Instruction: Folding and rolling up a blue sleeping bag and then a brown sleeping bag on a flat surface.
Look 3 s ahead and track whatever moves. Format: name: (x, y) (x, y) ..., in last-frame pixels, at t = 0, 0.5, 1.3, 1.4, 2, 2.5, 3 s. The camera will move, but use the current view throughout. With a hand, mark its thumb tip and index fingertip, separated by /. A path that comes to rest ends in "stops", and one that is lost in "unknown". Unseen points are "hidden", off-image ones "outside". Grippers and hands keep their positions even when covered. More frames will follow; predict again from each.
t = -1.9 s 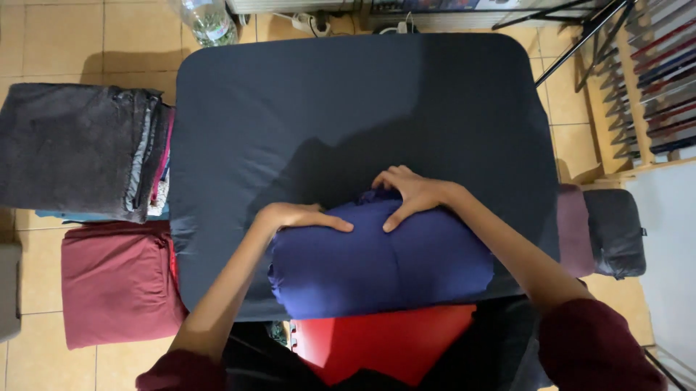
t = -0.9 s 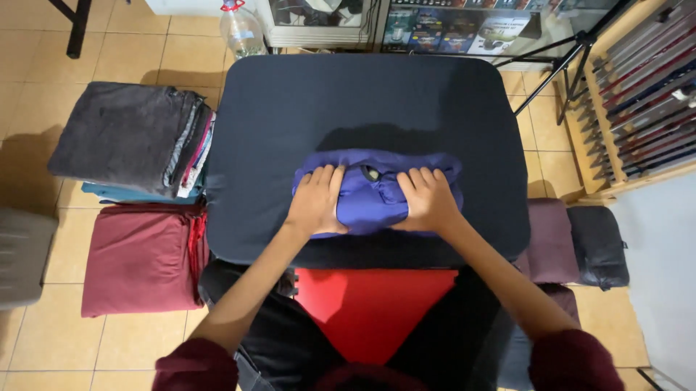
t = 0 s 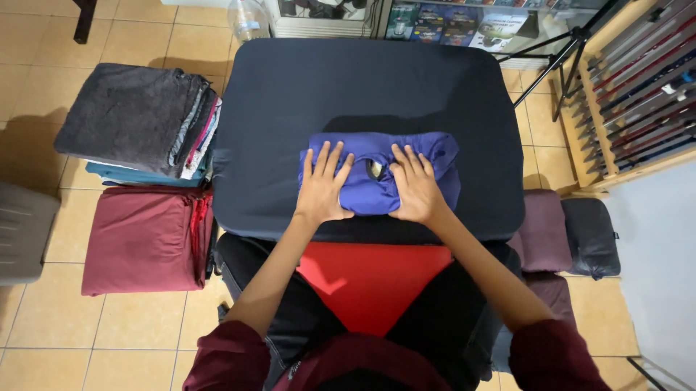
left hand: (349, 215)/(353, 156) (348, 217)/(352, 160) (353, 216)/(344, 173) (355, 224)/(343, 168) (351, 213)/(356, 166) (355, 217)/(356, 173) (323, 211)/(341, 176)
right hand: (392, 209)/(392, 168) (388, 219)/(377, 151) (384, 214)/(380, 157) (386, 213)/(379, 155) (388, 213)/(382, 178) (378, 216)/(365, 165) (363, 225)/(351, 167)

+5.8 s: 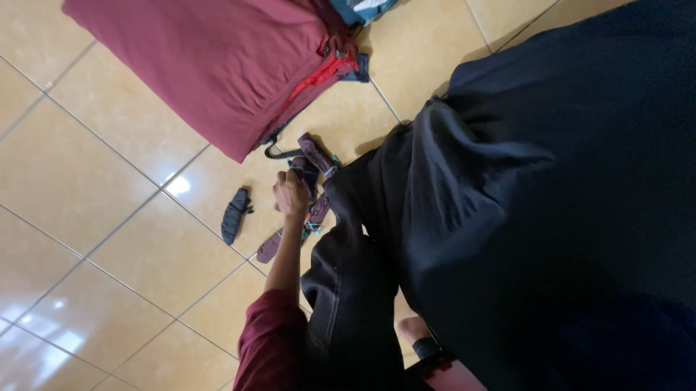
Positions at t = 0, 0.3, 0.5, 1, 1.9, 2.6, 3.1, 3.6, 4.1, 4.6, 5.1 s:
blue sleeping bag: hidden (593, 336) (625, 357) outside outside outside outside outside outside outside outside
brown drawstring stuff sack: (303, 174) (331, 148) (361, 179) outside outside outside outside outside outside outside outside
left hand: (301, 181)/(296, 179) (322, 152)/(324, 140) (365, 172)/(357, 150) outside outside outside outside outside outside outside outside

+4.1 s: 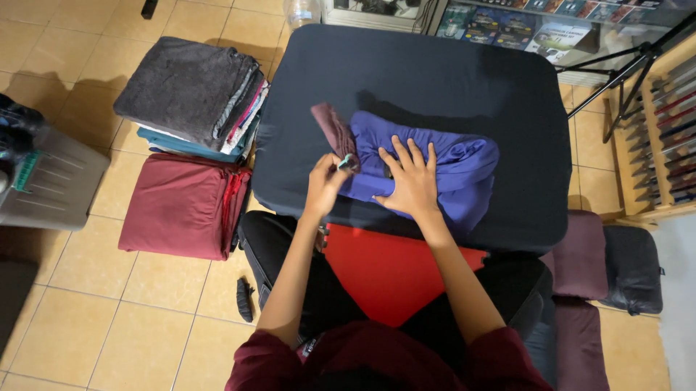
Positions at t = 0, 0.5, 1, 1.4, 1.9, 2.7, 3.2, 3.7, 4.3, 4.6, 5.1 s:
brown drawstring stuff sack: (336, 134) (327, 143) (329, 136) (371, 126) (374, 128) (381, 125) (378, 128) (376, 137) (374, 140) (378, 119) (356, 118)
left hand: (348, 168)/(341, 170) (346, 162)/(339, 169) (350, 158)/(341, 156) (357, 159)/(355, 152) (349, 156)/(351, 152) (379, 154)/(368, 146) (349, 155)/(346, 151) (334, 151)/(333, 146) (348, 154)/(346, 144) (356, 125)/(359, 129) (373, 157)/(372, 134)

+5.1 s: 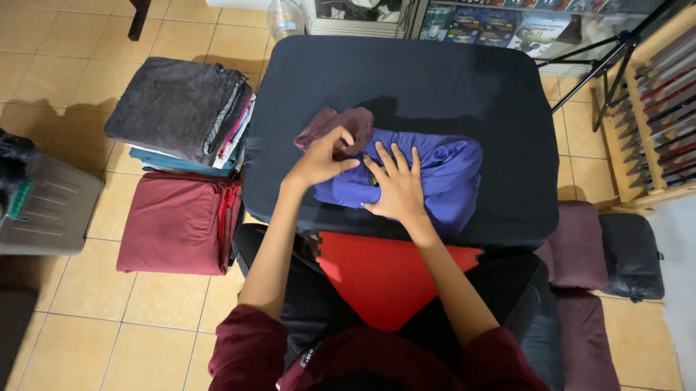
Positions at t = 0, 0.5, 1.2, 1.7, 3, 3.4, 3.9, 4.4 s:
brown drawstring stuff sack: (338, 128) (333, 131) (319, 135) (313, 136) (315, 125) (313, 126) (321, 125) (324, 127)
left hand: (358, 165)/(355, 143) (329, 160)/(332, 145) (313, 147)/(302, 135) (295, 153)/(296, 147) (355, 142)/(363, 139) (359, 153)/(361, 127) (366, 161)/(388, 136) (294, 120)/(304, 108)

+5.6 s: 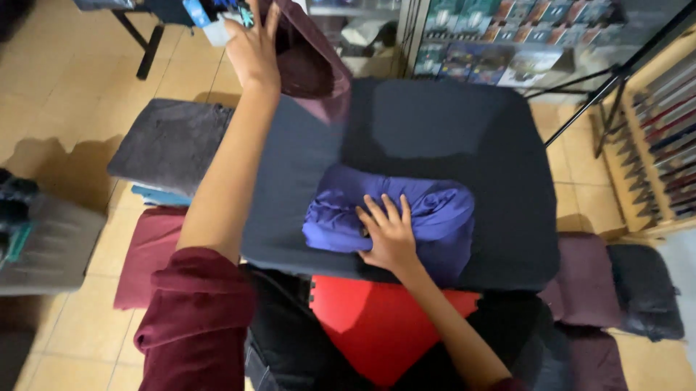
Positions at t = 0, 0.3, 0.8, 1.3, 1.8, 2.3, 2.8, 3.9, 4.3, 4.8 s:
blue sleeping bag: (391, 220) (395, 220) (409, 223) (430, 218) (467, 204) (427, 233) (426, 228) (426, 230) (430, 228) (433, 234)
brown drawstring stuff sack: (308, 63) (305, 141) (302, 150) (315, 171) (333, 181) (325, 169) (319, 173) (315, 186) (314, 188) (318, 193)
left hand: (247, 40)/outside (281, 177)/(279, 149) (304, 210)/(296, 191) (358, 233)/(362, 224) (359, 210)/(365, 204) (346, 174)/(346, 177) (353, 197)/(360, 193) (330, 213)/(336, 213) (352, 198)/(353, 200) (363, 214)/(365, 220)
right hand: (362, 247)/(358, 210) (369, 250)/(362, 214) (382, 262)/(377, 201) (411, 248)/(424, 217) (467, 250)/(508, 226) (405, 269)/(407, 237) (402, 252)/(404, 217) (398, 251)/(405, 212) (397, 255)/(390, 216) (394, 261)/(374, 223)

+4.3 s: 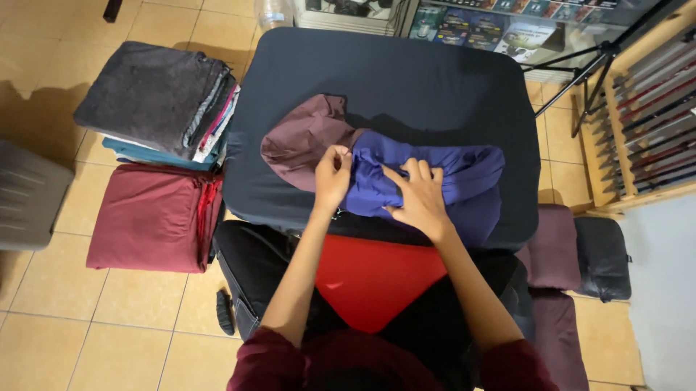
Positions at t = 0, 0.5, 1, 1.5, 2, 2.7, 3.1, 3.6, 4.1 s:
blue sleeping bag: (424, 185) (427, 190) (422, 188) (429, 185) (427, 187) (437, 190) (386, 238) (376, 244) (377, 243)
brown drawstring stuff sack: (309, 141) (314, 144) (313, 148) (318, 155) (312, 157) (336, 143) (364, 118) (359, 151) (360, 153)
left hand: (347, 153)/(348, 155) (358, 169)/(360, 174) (332, 207)/(334, 200) (375, 201)/(374, 198) (367, 157)/(359, 150) (406, 130)/(415, 128) (334, 163)/(340, 152) (339, 179)/(340, 181) (327, 189)/(329, 184)
right hand: (390, 211)/(385, 172) (387, 216)/(370, 177) (385, 209)/(374, 165) (390, 201)/(378, 158) (379, 206)/(372, 172) (396, 191)/(395, 168) (412, 176)/(423, 177) (402, 186)/(414, 198) (407, 182)/(417, 190)

